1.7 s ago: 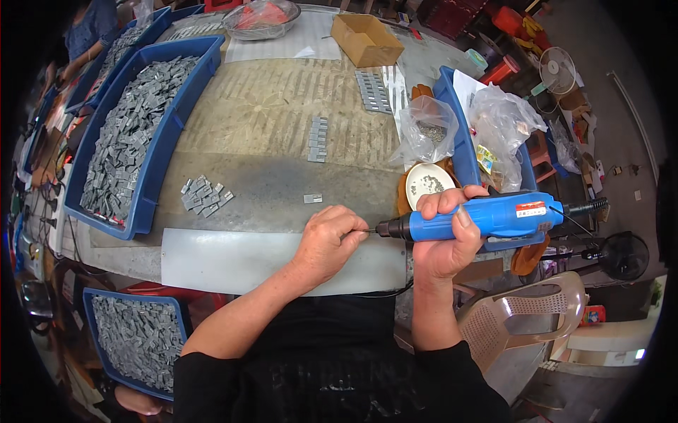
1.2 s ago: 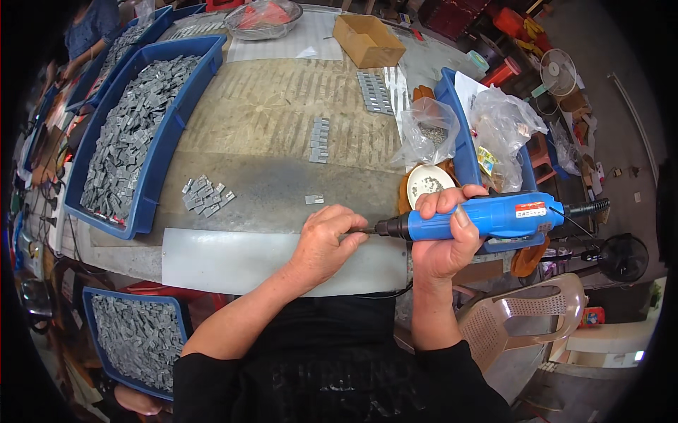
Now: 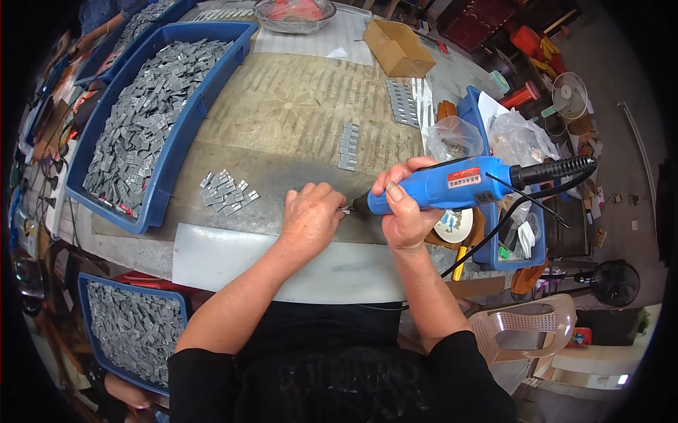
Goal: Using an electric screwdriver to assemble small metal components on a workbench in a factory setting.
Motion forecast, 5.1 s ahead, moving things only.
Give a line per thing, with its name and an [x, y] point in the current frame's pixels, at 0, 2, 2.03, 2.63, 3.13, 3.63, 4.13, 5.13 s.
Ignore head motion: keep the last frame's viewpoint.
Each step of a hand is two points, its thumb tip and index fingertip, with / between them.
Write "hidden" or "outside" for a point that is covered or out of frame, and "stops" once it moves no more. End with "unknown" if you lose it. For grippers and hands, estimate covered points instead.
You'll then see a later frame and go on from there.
blue electric screwdriver: [443, 185] [431, 183] [435, 184] [472, 219] [488, 253] [491, 261] [493, 260] [512, 262]
small gray metal plate: [343, 209] hidden hidden [351, 199] [295, 206] [214, 182] hidden hidden
left hand: [339, 215]/[340, 208] [340, 207]/[339, 203] [345, 207]/[344, 204] [347, 202]/[344, 199] [291, 212]/[289, 201] [213, 190]/[207, 183] [264, 186]/[262, 176] [337, 176]/[338, 170]
right hand: [391, 185]/[413, 155] [368, 181]/[394, 149] [382, 185]/[408, 153] [449, 215]/[461, 184] [475, 252]/[489, 218] [472, 260]/[485, 227] [473, 258]/[489, 228] [497, 256]/[510, 232]

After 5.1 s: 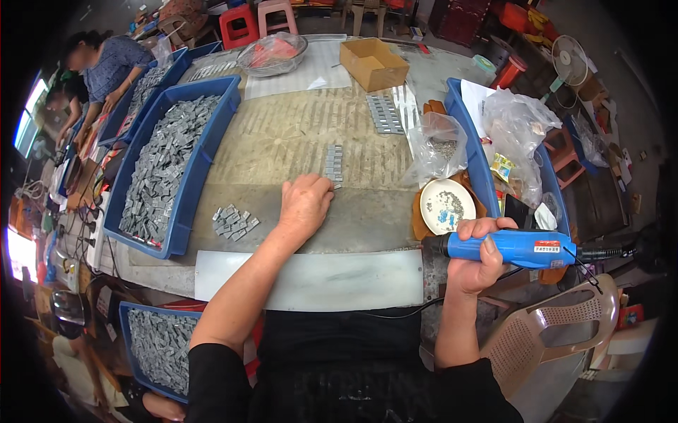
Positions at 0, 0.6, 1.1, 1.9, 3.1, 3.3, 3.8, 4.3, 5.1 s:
blue electric screwdriver: [509, 249] [519, 241] [518, 226] [519, 227] [490, 244] [493, 247] [489, 253] stops
small gray metal plate: [335, 185] [336, 190] [335, 200] [335, 222] stops
left hand: [329, 196]/[329, 190] [329, 197]/[328, 190] [329, 204]/[328, 197] [332, 230]/[333, 220] [376, 256]/[377, 250] [374, 252]/[373, 250] [364, 246]/[370, 251] stops
right hand: [488, 245]/[502, 215] [500, 230]/[515, 213] [497, 212]/[512, 198] [498, 215]/[511, 202] [456, 243]/[476, 208] [465, 248]/[483, 209] [462, 257]/[486, 213] [460, 257]/[482, 214] [458, 254]/[480, 212]

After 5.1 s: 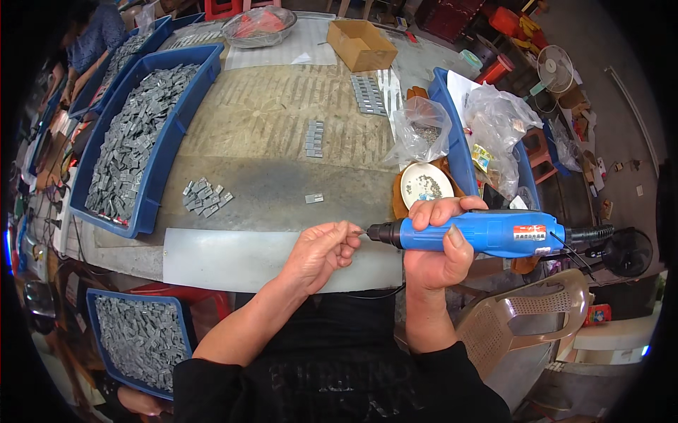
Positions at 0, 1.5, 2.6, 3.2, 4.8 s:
blue electric screwdriver: [479, 233] [391, 152] [366, 144] [389, 155] [471, 225]
left hand: [344, 223]/[355, 233] [318, 206]/[316, 196] [317, 203]/[316, 197] [320, 203]/[317, 196] [295, 168]/[296, 157]
right hand: [450, 234]/[472, 195] [343, 161]/[364, 133] [316, 163]/[334, 137] [335, 165]/[358, 136] [438, 229]/[455, 195]

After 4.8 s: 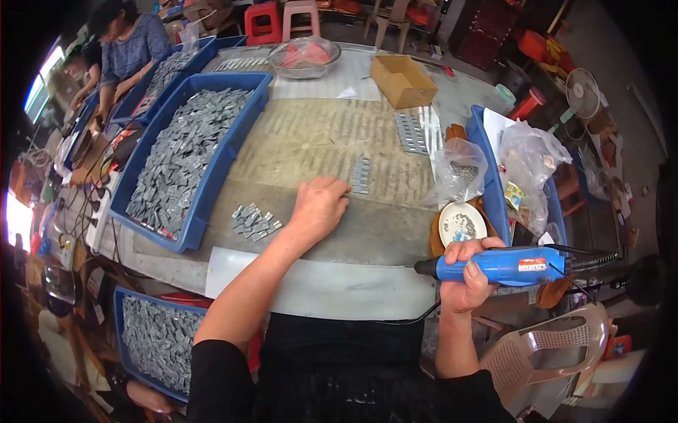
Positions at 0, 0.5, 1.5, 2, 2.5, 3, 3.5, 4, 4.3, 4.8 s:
blue electric screwdriver: [500, 265] [513, 269] [525, 246] [516, 233] [525, 245] [531, 252] [517, 255] [513, 256] [508, 256] [505, 256]
small gray metal plate: [359, 190] [360, 194] [364, 228] stops
left hand: [342, 202]/[344, 192] [355, 202]/[356, 195] [356, 232]/[357, 226] [356, 235]/[357, 227] [363, 240]/[365, 230] [381, 251]/[384, 241] [407, 265]/[410, 254] [400, 266]/[401, 263] stops
right hand: [471, 269]/[488, 237] [488, 266]/[507, 242] [505, 229]/[521, 220] [493, 220]/[508, 211] [504, 231]/[518, 221] [513, 238]/[528, 227] [505, 250]/[513, 228] [499, 254]/[507, 228] [493, 257]/[503, 227] [489, 256]/[499, 226]

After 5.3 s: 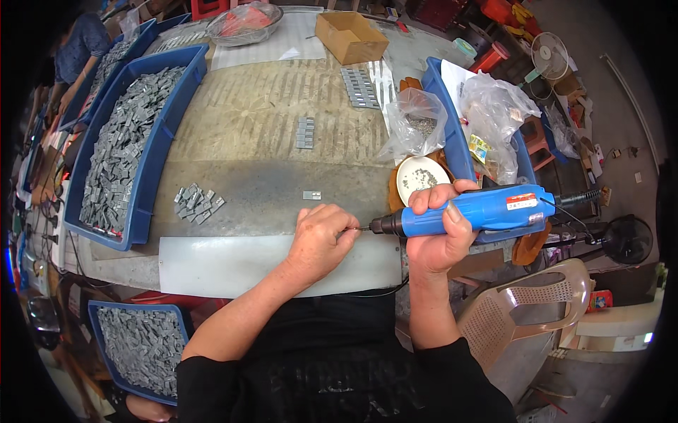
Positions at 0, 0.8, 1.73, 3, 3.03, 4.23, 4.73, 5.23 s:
blue electric screwdriver: [474, 210] [468, 211] [465, 204] [463, 209] [463, 209] [442, 183] [430, 170] [429, 166]
small gray metal plate: [311, 195] [311, 195] [311, 195] [311, 195] [311, 195] [324, 201] hidden hidden
left hand: [352, 233]/[352, 232] [347, 232]/[347, 230] [343, 230]/[343, 226] [345, 230]/[344, 228] [345, 230]/[344, 228] [318, 204]/[319, 198] [327, 203]/[327, 201] [330, 204]/[330, 204]
right hand: [452, 211]/[463, 179] [438, 212]/[452, 178] [432, 204]/[448, 172] [431, 209]/[448, 176] [430, 208]/[448, 176] [409, 184]/[426, 148] [396, 169]/[411, 137] [402, 165]/[415, 136]

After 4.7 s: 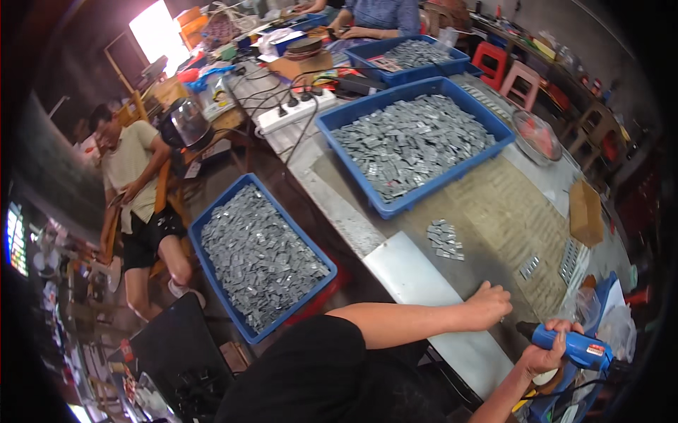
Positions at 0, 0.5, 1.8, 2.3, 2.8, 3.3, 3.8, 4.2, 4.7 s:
blue electric screwdriver: [570, 347] [570, 344] [564, 332] [563, 331] [562, 320] [557, 302] [561, 363] [553, 388] [550, 390]
small gray metal plate: hidden hidden [495, 315] [495, 316] [496, 316] [495, 317] [496, 318] [469, 249] [440, 227]
left hand: [498, 317]/[499, 316] [499, 319]/[499, 319] [489, 318]/[493, 312] [489, 318]/[493, 312] [490, 317]/[494, 312] [491, 318]/[494, 313] [490, 318]/[494, 314] [464, 251]/[465, 245] [437, 229]/[436, 224]
right hand: [560, 333]/[576, 321] [562, 333]/[577, 321] [547, 318]/[563, 309] [545, 316]/[562, 309] [538, 305]/[555, 298] [526, 295]/[544, 286] [543, 346]/[566, 335] [541, 378]/[564, 362] [539, 380]/[562, 364]

